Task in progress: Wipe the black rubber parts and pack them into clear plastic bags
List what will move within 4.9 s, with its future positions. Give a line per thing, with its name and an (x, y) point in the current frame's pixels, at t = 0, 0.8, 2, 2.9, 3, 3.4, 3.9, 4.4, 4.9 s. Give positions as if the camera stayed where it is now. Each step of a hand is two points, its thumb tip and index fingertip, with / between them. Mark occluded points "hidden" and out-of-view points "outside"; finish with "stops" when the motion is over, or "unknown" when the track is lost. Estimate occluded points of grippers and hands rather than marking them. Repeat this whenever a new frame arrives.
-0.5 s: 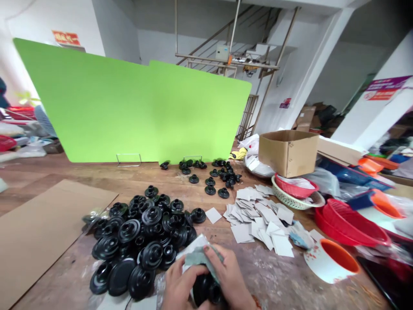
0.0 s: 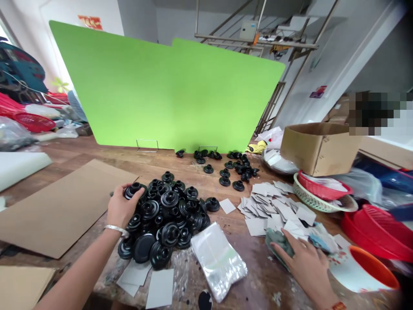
black rubber part: (134, 191) (117, 205) stops
large black rubber disc: (143, 247) (143, 247) (143, 247) (143, 247) (143, 247) (143, 247) (148, 248) (152, 248) (147, 250)
black rubber part: hidden hidden (190, 208) (197, 200) (195, 206) hidden hidden hidden hidden
left hand: (143, 189)/(133, 186) (157, 210)/(156, 201) (163, 224)/(165, 216) (175, 198)/(178, 191) (180, 195)/(182, 189) (183, 195)/(186, 189) (150, 281)/(160, 255) (161, 276)/(171, 251) (143, 267)/(155, 254)
right hand: (278, 242)/(280, 234) (163, 203)/(161, 194) (190, 209)/(189, 214) (200, 198)/(196, 197) (200, 203)/(194, 203) (189, 205)/(186, 205) (181, 231)/(178, 221) (189, 244)/(184, 245) (163, 268)/(159, 253)

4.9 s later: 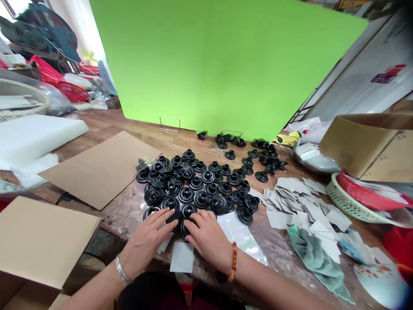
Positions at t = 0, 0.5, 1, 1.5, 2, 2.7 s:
large black rubber disc: (172, 219) (160, 240) (174, 232) stops
large black rubber disc: (186, 228) (193, 237) (198, 235) stops
black rubber part: hidden hidden hidden (210, 159) (208, 155) (206, 149)
large black rubber disc: hidden hidden hidden (155, 174) (153, 193) (153, 191)
left hand: (169, 231)/(179, 223) (158, 227)/(158, 223) (167, 180)/(168, 170) (157, 168)/(158, 167) (143, 185)/(146, 183) (158, 187)/(158, 188)
right hand: (187, 237)/(184, 224) (196, 239)/(192, 236) (184, 179)/(179, 167) (209, 157)/(210, 156) (195, 150)/(197, 148) (201, 143)/(202, 141)

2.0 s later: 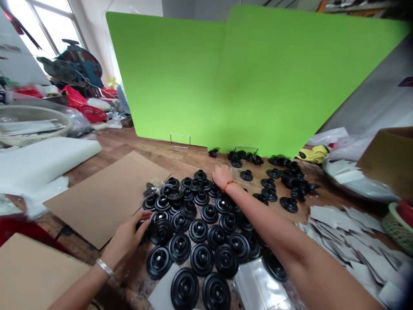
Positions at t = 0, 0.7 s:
left hand: (150, 219)/(153, 215) (167, 222)/(167, 220)
right hand: (208, 173)/(210, 170) (214, 162)/(215, 160)

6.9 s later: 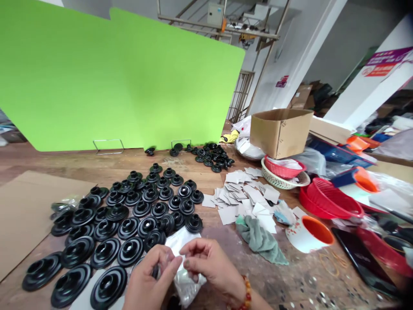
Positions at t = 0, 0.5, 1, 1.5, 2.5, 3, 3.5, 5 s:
small black rubber part: (194, 224) (194, 224) (194, 224) (187, 214) (180, 242) (183, 253) (176, 258) (218, 216)
clear plastic bag: (183, 276) (184, 286) (185, 286) (183, 276) (184, 283) (187, 282) (163, 305) (223, 230)
left hand: (181, 257)/(170, 267) (178, 253)/(174, 265) (178, 259)/(176, 275) (177, 257)/(180, 258) (179, 247)/(175, 250) (175, 246)/(171, 256) (165, 244)/(163, 252) unknown
right hand: (181, 263)/(181, 254) (187, 248)/(189, 269) (193, 233)/(193, 249) (194, 217)/(192, 209) (187, 247)/(188, 251) (188, 238)/(189, 245) (185, 253)/(188, 249) (225, 218)/(222, 218)

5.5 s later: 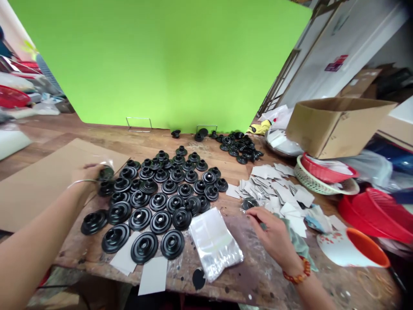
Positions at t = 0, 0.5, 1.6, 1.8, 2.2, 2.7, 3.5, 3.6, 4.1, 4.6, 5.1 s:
small black rubber part: (250, 206) (250, 206) (208, 222) (207, 221) (236, 212) (236, 212) (236, 212) (236, 212) (242, 209) (226, 233) (222, 228)
clear plastic bag: (250, 220) (251, 217) (254, 232) (255, 235) (268, 254) (256, 236) (219, 224) (219, 223) (207, 215) (214, 226) (218, 220)
crumpled clear bag with black part: hidden (118, 171) (170, 208) (178, 218) (215, 232) (231, 247) (200, 228) (198, 228) (193, 219) hidden hidden
right hand: (251, 217)/(246, 215) (258, 208)/(255, 202) (228, 218)/(226, 209) (208, 226)/(206, 214) (258, 229)/(251, 217) (258, 237)/(253, 241) (229, 218)/(234, 236) (234, 213)/(231, 224) (247, 213)/(240, 204) (232, 234)/(225, 225) (227, 232)/(219, 224)

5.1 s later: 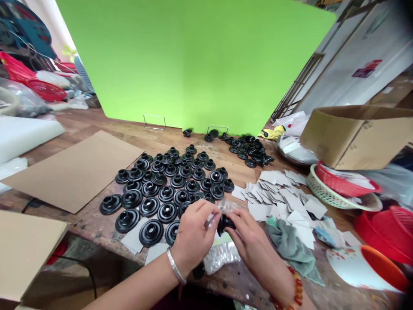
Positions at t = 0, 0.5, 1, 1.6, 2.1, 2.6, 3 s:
small black rubber part: (225, 224) (226, 212) (229, 212) (224, 210) (218, 209) (218, 209) (214, 214)
clear plastic bag: (223, 214) (222, 210) (221, 212) (225, 208) (218, 207) (217, 207) (211, 214)
crumpled clear bag with black part: hidden hidden hidden (205, 211) (200, 205) (201, 210) (197, 212)
left hand: (218, 217)/(222, 220) (212, 216)/(218, 216) (221, 222)/(220, 217) (215, 207)/(216, 210) (211, 202)/(212, 205) (211, 200)/(210, 205) (210, 203)/(208, 204)
right hand: (230, 227)/(222, 219) (227, 218)/(228, 210) (226, 208)/(230, 209) (231, 210)/(229, 203) (229, 199)/(227, 207) (227, 199)/(222, 203) (222, 207)/(215, 205)

